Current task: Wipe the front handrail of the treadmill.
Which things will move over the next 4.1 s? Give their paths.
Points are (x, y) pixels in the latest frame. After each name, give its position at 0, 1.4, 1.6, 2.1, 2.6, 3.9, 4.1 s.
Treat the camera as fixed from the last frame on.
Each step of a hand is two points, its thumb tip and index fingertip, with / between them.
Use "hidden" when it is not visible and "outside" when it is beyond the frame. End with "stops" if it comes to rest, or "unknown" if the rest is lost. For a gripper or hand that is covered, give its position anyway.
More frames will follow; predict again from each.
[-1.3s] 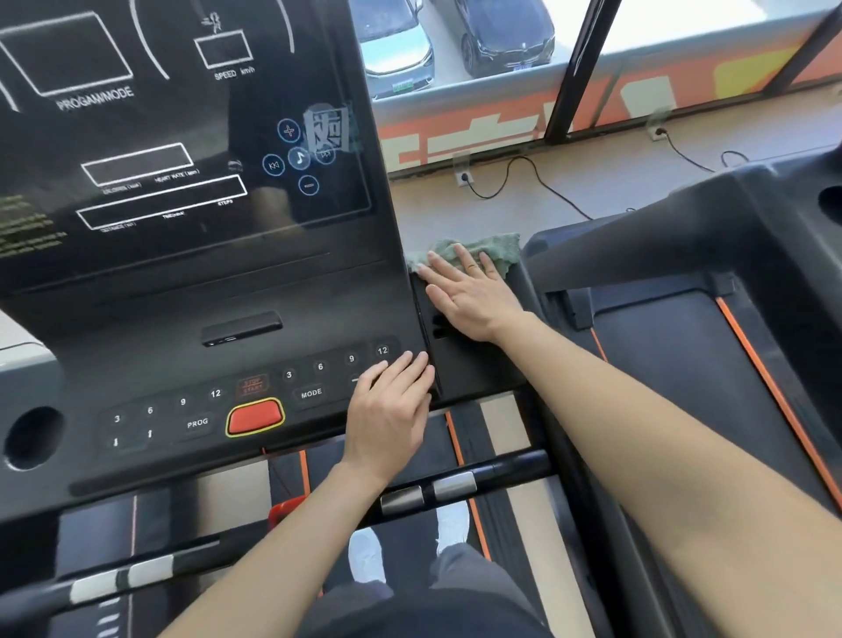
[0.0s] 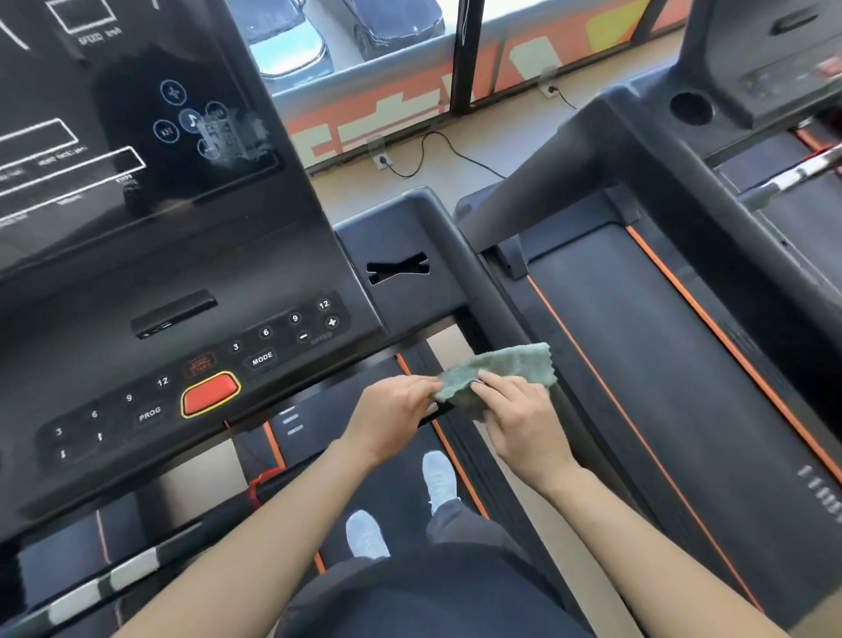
green cleaning cloth: (497, 371) (178, 538) (204, 534) (196, 537) (30, 636) outside (22, 636)
left hand: (429, 397)/(438, 391) (162, 612)/(160, 601) (226, 606)/(224, 585) (208, 536)/(215, 526) (34, 626)/(37, 623) outside outside
right hand: (495, 414)/(479, 385) (226, 490)/(199, 505) (243, 499)/(219, 507) (196, 518)/(194, 522) (49, 619)/(57, 620) (61, 599)/(33, 615) (46, 608)/(46, 608)

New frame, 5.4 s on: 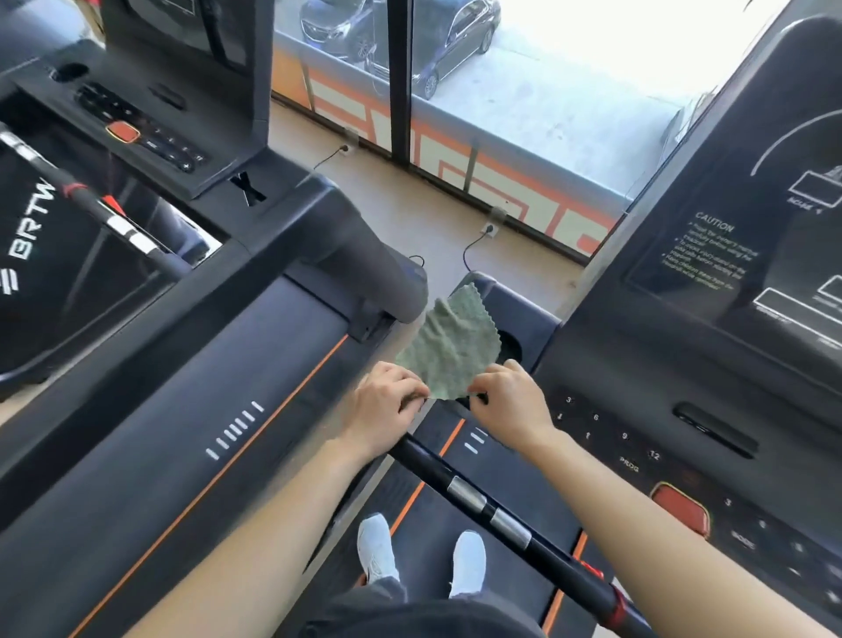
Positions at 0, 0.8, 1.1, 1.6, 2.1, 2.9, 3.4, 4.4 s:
green cleaning cloth: (450, 346) (507, 303) (509, 320) (458, 345) (510, 313) (494, 348) (510, 339) (450, 331)
left hand: (421, 400)/(426, 399) (396, 397)/(388, 374) stops
right hand: (484, 397)/(476, 402) (477, 315)/(499, 284) (474, 349)/(491, 314) (430, 389)/(432, 348) (479, 336)/(506, 306) (433, 345)/(474, 321) (481, 369)/(497, 339) (423, 369)/(431, 328)

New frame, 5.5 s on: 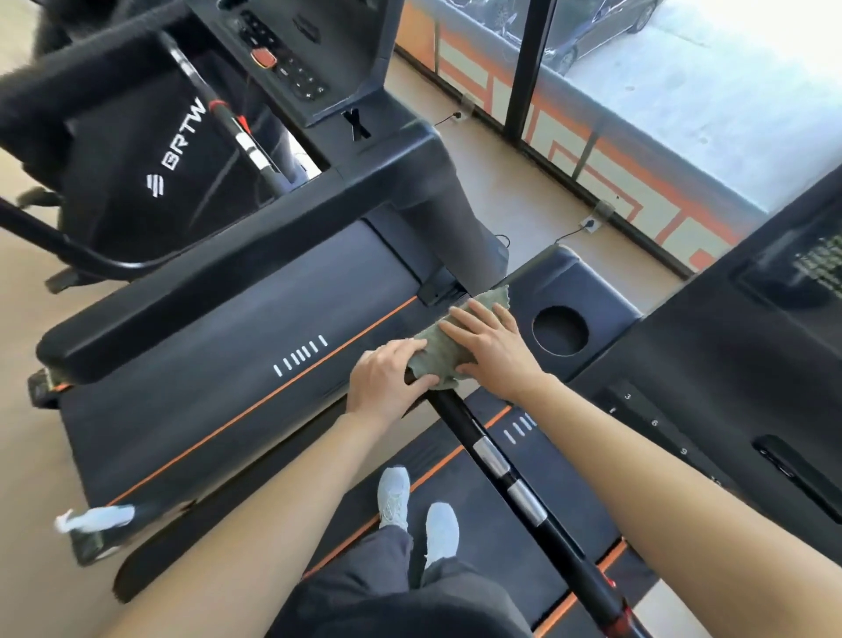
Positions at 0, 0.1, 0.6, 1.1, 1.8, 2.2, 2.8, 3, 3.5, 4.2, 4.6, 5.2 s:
green cleaning cloth: (451, 343) (434, 353) (341, 428) (200, 532) (126, 590) (139, 578) (239, 509) (267, 498) (346, 439) (363, 429) (284, 485) (171, 564)
left hand: (434, 377)/(421, 344) (420, 390)/(406, 356) (331, 466)/(305, 432) (187, 574)/(158, 540) (113, 620)/(111, 572) (123, 601)/(127, 563) (207, 532)/(221, 496) (241, 510)/(259, 473) (331, 449)/(354, 409) (344, 445)/(370, 403) (265, 507)/(286, 462) (133, 598)/(144, 542)
right hand: (458, 371)/(442, 322) (448, 375)/(426, 329) (358, 447)/(335, 396) (223, 550)/(202, 493) (117, 622)/(121, 561) (131, 595)/(138, 546) (241, 539)/(262, 492) (248, 532)/(289, 482) (334, 460)/(362, 426) (347, 433)/(393, 415) (269, 501)/(323, 469) (157, 610)/(212, 548)

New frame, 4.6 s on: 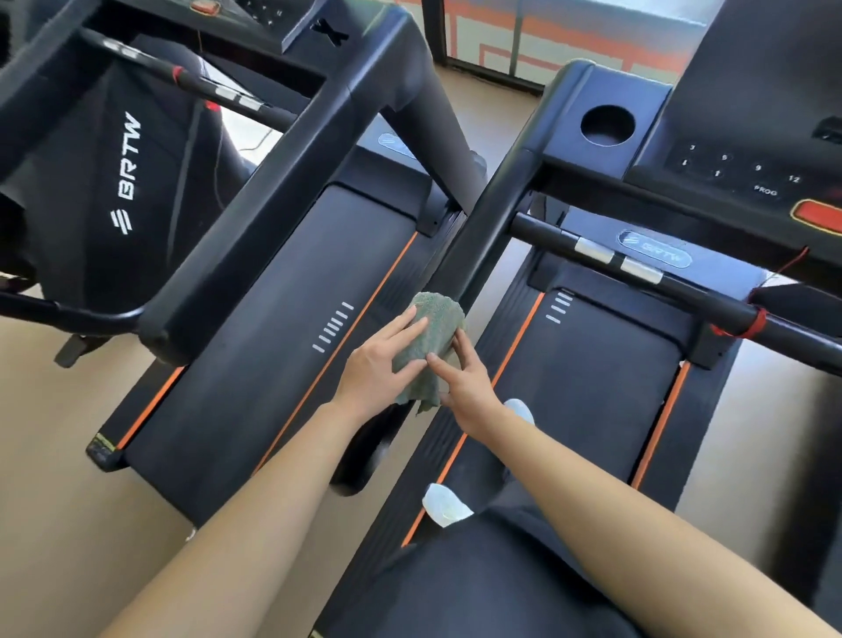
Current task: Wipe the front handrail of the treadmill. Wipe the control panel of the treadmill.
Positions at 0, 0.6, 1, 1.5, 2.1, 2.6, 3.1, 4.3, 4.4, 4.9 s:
green cleaning cloth: (429, 342) (365, 438) (355, 442) (358, 426) (404, 352) (454, 271) (483, 234) (422, 328) (434, 318) (660, 263)
left hand: (424, 361)/(426, 316) (346, 477)/(331, 434) (337, 449)/(334, 437) (333, 421)/(346, 424) (383, 352)/(391, 354) (436, 263)/(441, 272) (480, 222)/(474, 222) (417, 359)/(410, 331) (424, 341)/(423, 323) (628, 273)/(632, 262)
right hand: (424, 356)/(449, 330) (376, 468)/(392, 415) (356, 427)/(350, 400) (353, 406)/(357, 406) (394, 330)/(399, 344) (450, 245)/(455, 254) (486, 214)/(476, 207) (446, 358)/(432, 345) (464, 345)/(452, 341) (703, 290)/(690, 285)

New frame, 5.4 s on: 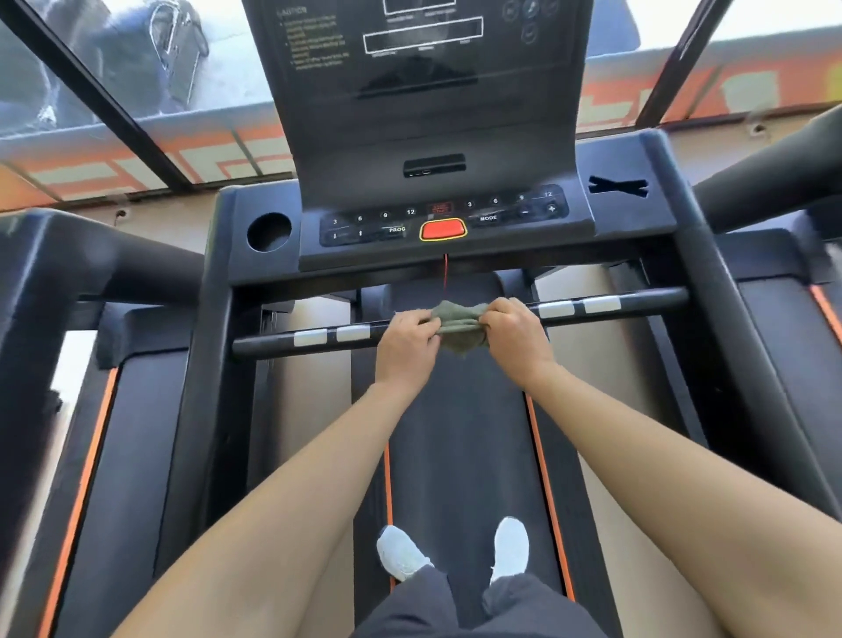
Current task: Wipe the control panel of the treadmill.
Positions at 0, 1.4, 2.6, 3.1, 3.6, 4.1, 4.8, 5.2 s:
green cleaning cloth: (459, 325) (742, 369) outside outside outside outside outside outside
left hand: (428, 340)/(433, 331) (704, 341)/(717, 332) outside outside outside outside outside outside
right hand: (500, 336)/(491, 335) (781, 399)/(773, 393) outside outside outside outside outside outside

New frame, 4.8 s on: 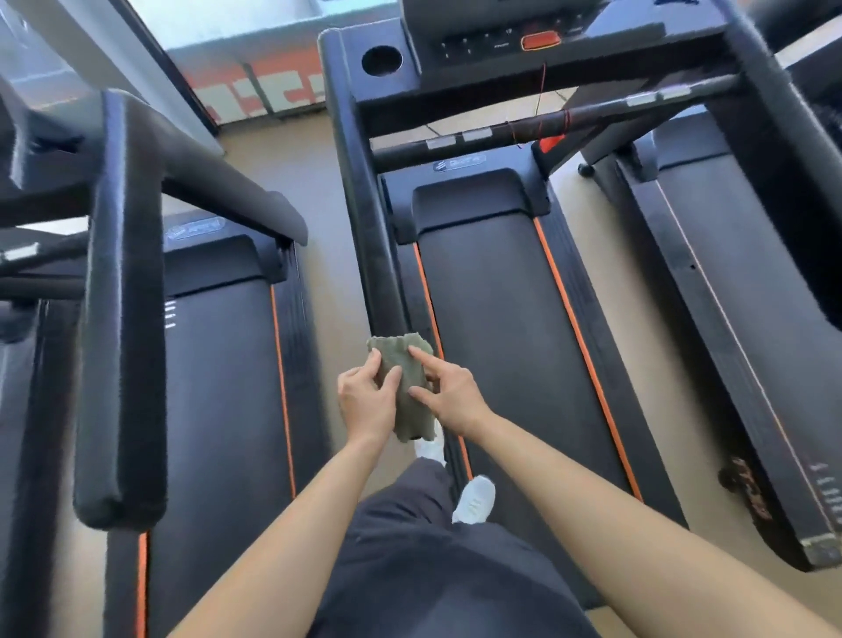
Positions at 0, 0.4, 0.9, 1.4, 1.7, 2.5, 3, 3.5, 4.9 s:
green cleaning cloth: (405, 383) (396, 332) (386, 278) (382, 259) (372, 230) (358, 123) (352, 62) (358, 51) (343, 56)
left hand: (397, 368)/(377, 350) (379, 303)/(364, 295) (394, 268)/(359, 256) (402, 286)/(363, 269) (388, 245)/(348, 244) (359, 131)/(326, 130) (351, 69)/(320, 57) (355, 121)/(325, 120) (354, 124)/(327, 125)
right hand: (408, 392)/(409, 347) (401, 325)/(392, 284) (393, 261)/(369, 233) (393, 275)/(366, 267) (379, 240)/(353, 230) (352, 110)/(326, 93) (367, 54)/(346, 32) (355, 57)/(343, 35) (326, 57)/(316, 41)

